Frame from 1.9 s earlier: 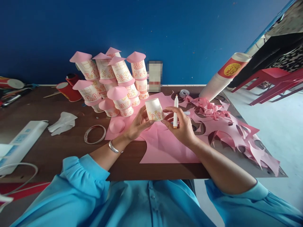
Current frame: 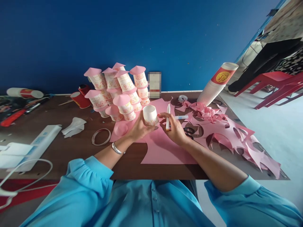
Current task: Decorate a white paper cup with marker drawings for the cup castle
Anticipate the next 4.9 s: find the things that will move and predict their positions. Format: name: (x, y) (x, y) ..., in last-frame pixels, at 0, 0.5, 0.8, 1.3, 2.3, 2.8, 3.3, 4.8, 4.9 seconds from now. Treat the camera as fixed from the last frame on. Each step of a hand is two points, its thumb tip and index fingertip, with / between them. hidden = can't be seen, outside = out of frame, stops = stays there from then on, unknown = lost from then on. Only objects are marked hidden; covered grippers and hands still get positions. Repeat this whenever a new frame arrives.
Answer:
white paper cup with marker drawings: (151, 116) (146, 129) (142, 135) (148, 133) stops
white marker with orange ends: (168, 117) (166, 117) (165, 118) (161, 122) (166, 132) (162, 129) (161, 117) (160, 119) (160, 121)
left hand: (159, 127)/(151, 112) (152, 136)/(144, 120) (146, 138)/(139, 121) (131, 139)/(130, 131) (133, 139)/(134, 136) (134, 133)/(136, 135) (143, 121)/(146, 121) (151, 117)/(149, 117) (152, 119)/(150, 118)
right hand: (161, 124)/(158, 116) (162, 124)/(158, 118) (162, 123)/(157, 117) (162, 127)/(155, 123) (180, 117)/(175, 116) (165, 132)/(167, 131) (162, 121)/(161, 119) (162, 121)/(159, 121) (161, 121)/(159, 122)

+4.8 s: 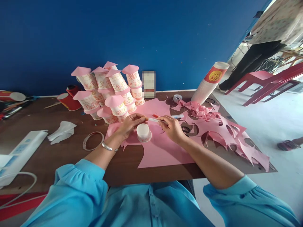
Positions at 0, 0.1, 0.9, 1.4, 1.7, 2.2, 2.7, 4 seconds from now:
white and blue glue stick: (178, 117) (178, 117) (175, 115) (164, 119) (166, 114) (154, 122) (161, 115) (151, 125)
left hand: (146, 118)/(144, 118) (148, 120)/(145, 119) (149, 123)/(149, 124) (149, 127)/(149, 126) (149, 123)/(148, 121) (150, 121)/(150, 120) (147, 124)/(150, 124) (153, 127)/(150, 124)
right hand: (157, 121)/(155, 122) (157, 122)/(154, 123) (178, 115)/(173, 114) (165, 120)/(161, 120) (164, 116)/(162, 112) (156, 122)/(154, 120) (165, 115)/(164, 116) (163, 120)/(161, 132)

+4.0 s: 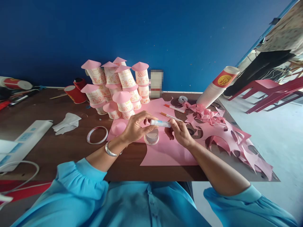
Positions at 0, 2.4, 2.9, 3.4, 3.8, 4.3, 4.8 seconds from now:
white and blue glue stick: (160, 124) (158, 122) (159, 124) (159, 122) (162, 122) (168, 120) (162, 124)
crumpled white tissue: (67, 124) hidden hidden hidden (89, 124) (84, 128) (84, 128)
right hand: (171, 119)/(167, 131) (166, 122)/(166, 122) (166, 123)/(165, 122) (166, 122)/(166, 121) (168, 121)/(168, 119) (174, 117)/(172, 114) (170, 125)/(170, 121)

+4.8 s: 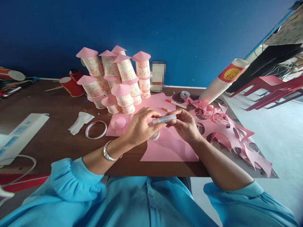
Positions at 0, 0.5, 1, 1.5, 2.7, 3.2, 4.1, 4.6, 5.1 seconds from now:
white paper cup with marker drawings: (154, 134) (154, 134) (152, 130) (157, 129) (157, 129) (155, 128) (154, 127) stops
white and blue glue stick: (164, 119) (164, 120) (176, 114) (173, 114) (172, 118) (171, 120) (168, 124) stops
left hand: (164, 123)/(160, 117) (164, 122)/(161, 119) (156, 139)/(154, 120) (161, 138)/(159, 123) (161, 137)/(157, 124) (161, 138)/(156, 123) (160, 135)/(154, 123) (160, 135)/(155, 123) (154, 134)/(156, 122)
right hand: (172, 121)/(172, 116) (171, 121)/(171, 120) (183, 108)/(180, 110) (169, 116)/(170, 112) (162, 119)/(170, 119) (162, 120)/(170, 122) (160, 124)/(166, 125) (159, 125)/(165, 126) (159, 126)/(162, 124)

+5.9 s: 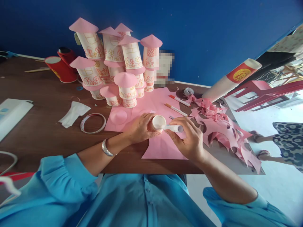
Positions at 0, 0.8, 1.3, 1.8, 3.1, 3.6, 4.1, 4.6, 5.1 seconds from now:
white and blue glue stick: (173, 128) (166, 139) (169, 136) (172, 134) (169, 138) (167, 140) (162, 141) (164, 140) (178, 108)
left hand: (158, 132)/(158, 119) (157, 131)/(158, 119) (157, 131)/(158, 118) (158, 132)/(160, 119) (158, 134)/(157, 120) (155, 132)/(157, 122) (152, 129)/(157, 123) (154, 131)/(157, 123) (157, 132)/(155, 117)
right hand: (166, 128)/(168, 127) (161, 137)/(162, 134) (163, 134)/(166, 133) (165, 133)/(168, 131) (161, 135)/(163, 134) (160, 137)/(162, 135) (156, 138)/(157, 136) (158, 138)/(159, 136) (179, 110)/(178, 106)

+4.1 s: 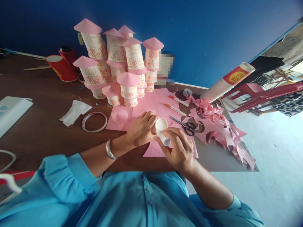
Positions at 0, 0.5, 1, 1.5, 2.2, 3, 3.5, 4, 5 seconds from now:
white paper cup with marker drawings: (161, 125) (161, 125) (157, 122) (161, 122) (181, 131) stops
white and blue glue stick: (164, 138) (166, 137) (179, 107) (173, 108) (172, 113) (171, 112) (171, 113) (176, 107) (175, 109)
left hand: (153, 128)/(158, 122) (155, 130)/(158, 122) (158, 131)/(156, 117) (159, 129)/(154, 107) (181, 117)/(176, 112) (183, 114)/(171, 110) (181, 110)/(167, 111) (125, 119)/(124, 109) (159, 119)/(154, 104)
right hand: (158, 136)/(160, 134) (160, 136)/(161, 134) (180, 108)/(179, 105) (180, 106)/(174, 108) (184, 116)/(174, 115) (182, 119)/(178, 113) (180, 120)/(177, 113) (186, 114)/(182, 108) (187, 114)/(180, 113)

